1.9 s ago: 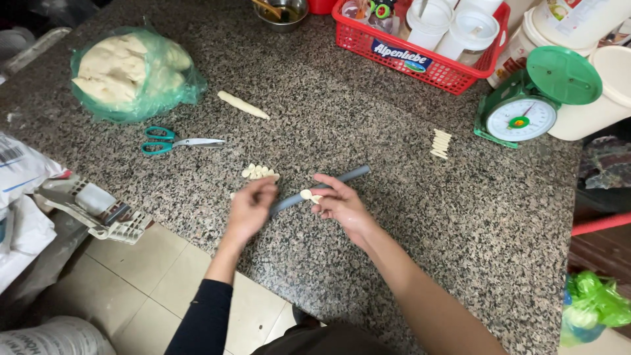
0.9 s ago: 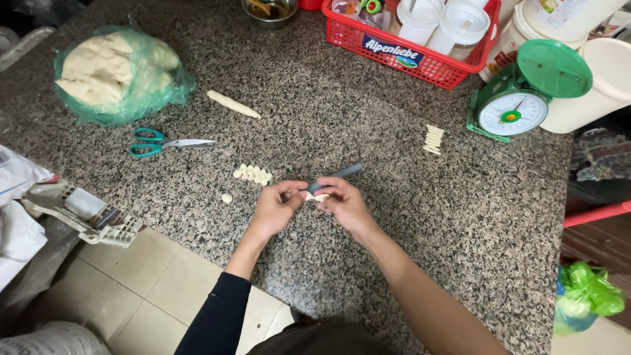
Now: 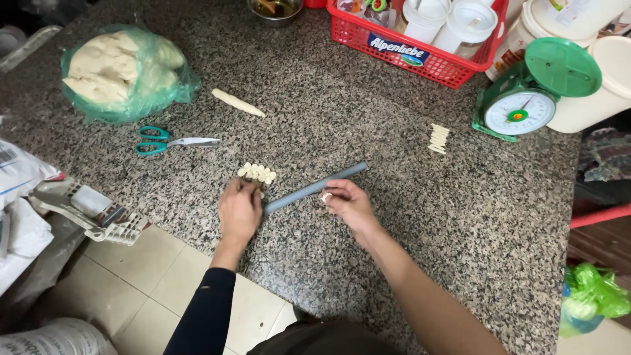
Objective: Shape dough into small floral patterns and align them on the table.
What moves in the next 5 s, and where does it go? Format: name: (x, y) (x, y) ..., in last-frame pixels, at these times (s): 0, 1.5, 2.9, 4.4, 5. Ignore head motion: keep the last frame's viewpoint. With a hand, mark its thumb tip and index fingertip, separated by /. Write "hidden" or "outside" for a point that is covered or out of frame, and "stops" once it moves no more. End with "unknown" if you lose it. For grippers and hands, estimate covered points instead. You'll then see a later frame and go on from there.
gray rolling pin: (317, 187) (317, 187) (317, 187) (356, 213) (366, 196)
small dough piece: (326, 197) (353, 199) (362, 214) stops
left hand: (259, 195)/(259, 190) (349, 200)/(352, 198) (356, 230)/(360, 207) (347, 216)/(354, 200) (357, 184)/(357, 162)
right hand: (327, 198)/(326, 186) (361, 197)/(354, 199) (365, 233)/(364, 212) (381, 222)/(379, 209) (382, 189)/(389, 169)

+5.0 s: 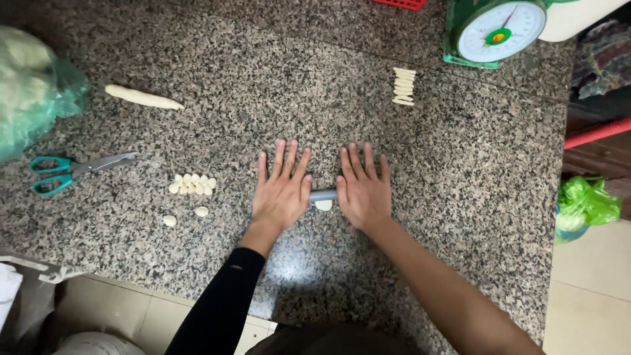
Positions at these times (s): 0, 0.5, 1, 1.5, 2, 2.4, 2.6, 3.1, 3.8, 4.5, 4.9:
gray rolling pin: (320, 195) (325, 199) (311, 208) (316, 215) (301, 230) (272, 203) (261, 189) stops
small dough piece: (323, 203) (323, 203) (323, 203) (323, 203) (323, 203) (319, 207) (319, 203) (317, 207) (320, 214) (320, 217) (319, 219)
left hand: (309, 177)/(306, 148) (313, 190)/(301, 155) (306, 211)/(298, 188) (303, 206)/(300, 177) (290, 233)/(293, 213) (289, 224)/(290, 194) (317, 243)/(317, 213) (319, 228)/(314, 202) (316, 229)/(312, 207) (315, 233)/(312, 212) (317, 239)/(313, 219)
right hand: (340, 177)/(346, 148) (346, 165)/(356, 139) (339, 212)/(342, 196) (338, 208)/(342, 178) (346, 233)/(350, 201) (325, 245)/(321, 220) (333, 247)/(325, 217) (330, 221)/(327, 206) (325, 232)/(321, 209) (325, 232)/(322, 209) (325, 240)/(323, 222)

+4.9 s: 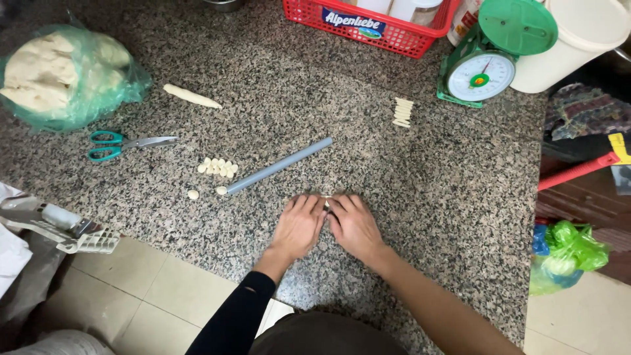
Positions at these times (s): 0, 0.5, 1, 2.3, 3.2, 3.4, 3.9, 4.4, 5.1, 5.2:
small dough piece: (326, 203) (328, 205) hidden hidden (339, 198) (339, 192) stops
left hand: (324, 216)/(322, 199) (326, 219)/(322, 202) (326, 221)/(322, 204) (340, 223)/(341, 204) (337, 217)/(333, 195) (342, 201)/(337, 178) (334, 196)/(332, 175) (343, 207)/(337, 183) (333, 198)/(332, 177) (331, 205)/(330, 182)
right hand: (330, 216)/(330, 201) (332, 217)/(333, 203) (334, 224)/(332, 207) (352, 219)/(349, 204) (339, 222)/(339, 197) (343, 203)/(345, 181) (340, 200)/(346, 177) (339, 213)/(341, 186) (344, 201)/(352, 177) (344, 208)/(350, 182)

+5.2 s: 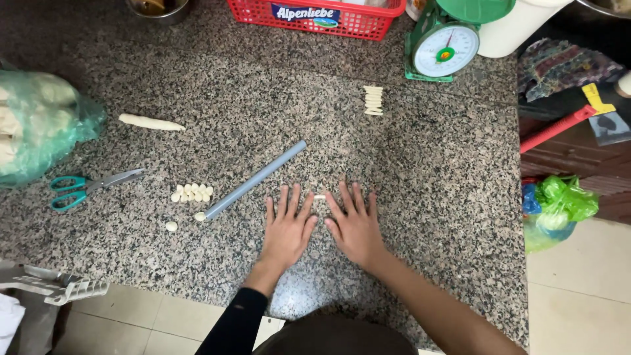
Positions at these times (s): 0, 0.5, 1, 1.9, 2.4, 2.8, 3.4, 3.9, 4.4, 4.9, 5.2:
gray rolling pin: (256, 179) (256, 179) (256, 179) (256, 179) (256, 179) (256, 179) (256, 179) (254, 181) (273, 194) (316, 193) (316, 193)
small dough piece: (319, 197) (323, 199) (342, 178) (383, 114) (384, 116) (375, 119) stops
small dough piece: (199, 216) (199, 216) (199, 216) (199, 216) (199, 216) (199, 216) (199, 216) (199, 216) (205, 224) (288, 207) (292, 211)
left hand: (313, 217)/(309, 193) (314, 202)/(314, 195) (334, 179)/(334, 174) (374, 109)/(374, 105) (372, 111)/(375, 108) (350, 143)/(351, 138) (237, 239)/(236, 228) (180, 225)/(181, 219) (191, 232)/(191, 224) (283, 214)/(277, 189) (290, 219)/(286, 192)
right hand: (327, 218)/(329, 190) (335, 203)/(334, 197) (356, 177)/(358, 175) (395, 110)/(397, 107) (399, 113)/(400, 107) (404, 147)/(408, 142) (306, 200)/(305, 190) (236, 203)/(232, 188) (264, 202)/(256, 186) (294, 198)/(291, 192) (292, 216)/(288, 213)

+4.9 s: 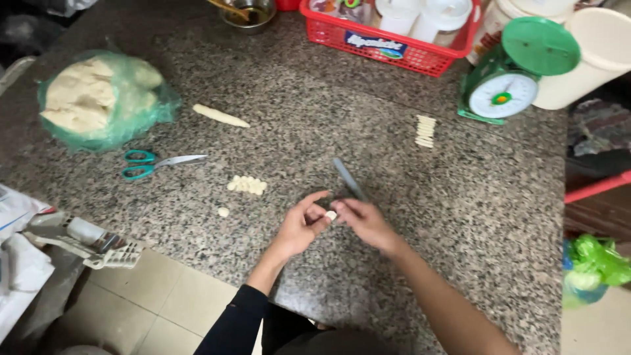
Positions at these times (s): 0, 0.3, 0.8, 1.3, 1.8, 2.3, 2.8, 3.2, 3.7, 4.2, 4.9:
gray rolling pin: (362, 198) (362, 198) (362, 198) (362, 198) (362, 198) (362, 198) (362, 198) (369, 204) (362, 223) (353, 209) (349, 205)
small dough piece: (331, 215) (334, 219) (332, 217) (342, 223) stops
left hand: (330, 220)/(328, 195) (336, 226)/(334, 200) (331, 219)/(330, 203) (337, 222)/(342, 207) (333, 220)/(333, 211) (333, 239)/(333, 217) (333, 241)/(334, 218) (333, 239)/(332, 218) (330, 234)/(331, 210) (330, 202)/(324, 179) (320, 218)/(321, 199)
right hand: (343, 207)/(339, 200) (338, 224)/(334, 220) (335, 217)/(334, 212) (354, 220)/(353, 212) (341, 240)/(340, 218) (342, 238)/(341, 218) (344, 240)/(344, 221) (372, 215)/(376, 202) (362, 232)/(356, 219) (352, 199)/(353, 180) (350, 217)/(351, 202)

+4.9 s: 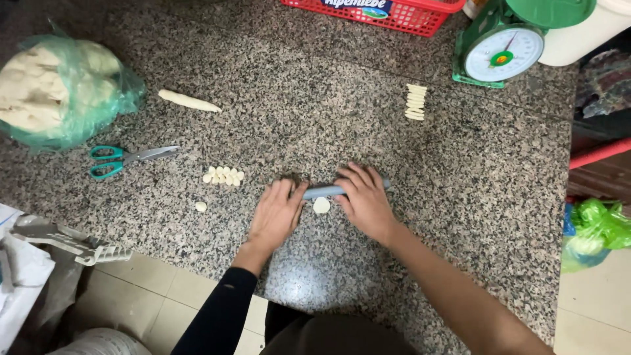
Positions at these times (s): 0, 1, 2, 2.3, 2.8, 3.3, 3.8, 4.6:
gray rolling pin: (333, 190) (326, 217) (275, 191) stops
left hand: (305, 203)/(305, 183) (311, 217)/(306, 192) (321, 235)/(320, 211) (325, 216)/(322, 195) (324, 221)/(319, 200) (323, 222)/(318, 204) (326, 229)/(318, 209) (326, 233)/(318, 211)
right hand: (336, 201)/(337, 185) (344, 208)/(346, 183) (333, 236)/(328, 213) (340, 214)/(337, 202) (330, 221)/(327, 202) (330, 224)/(328, 205) (327, 230)/(327, 211) (328, 232)/(329, 212)

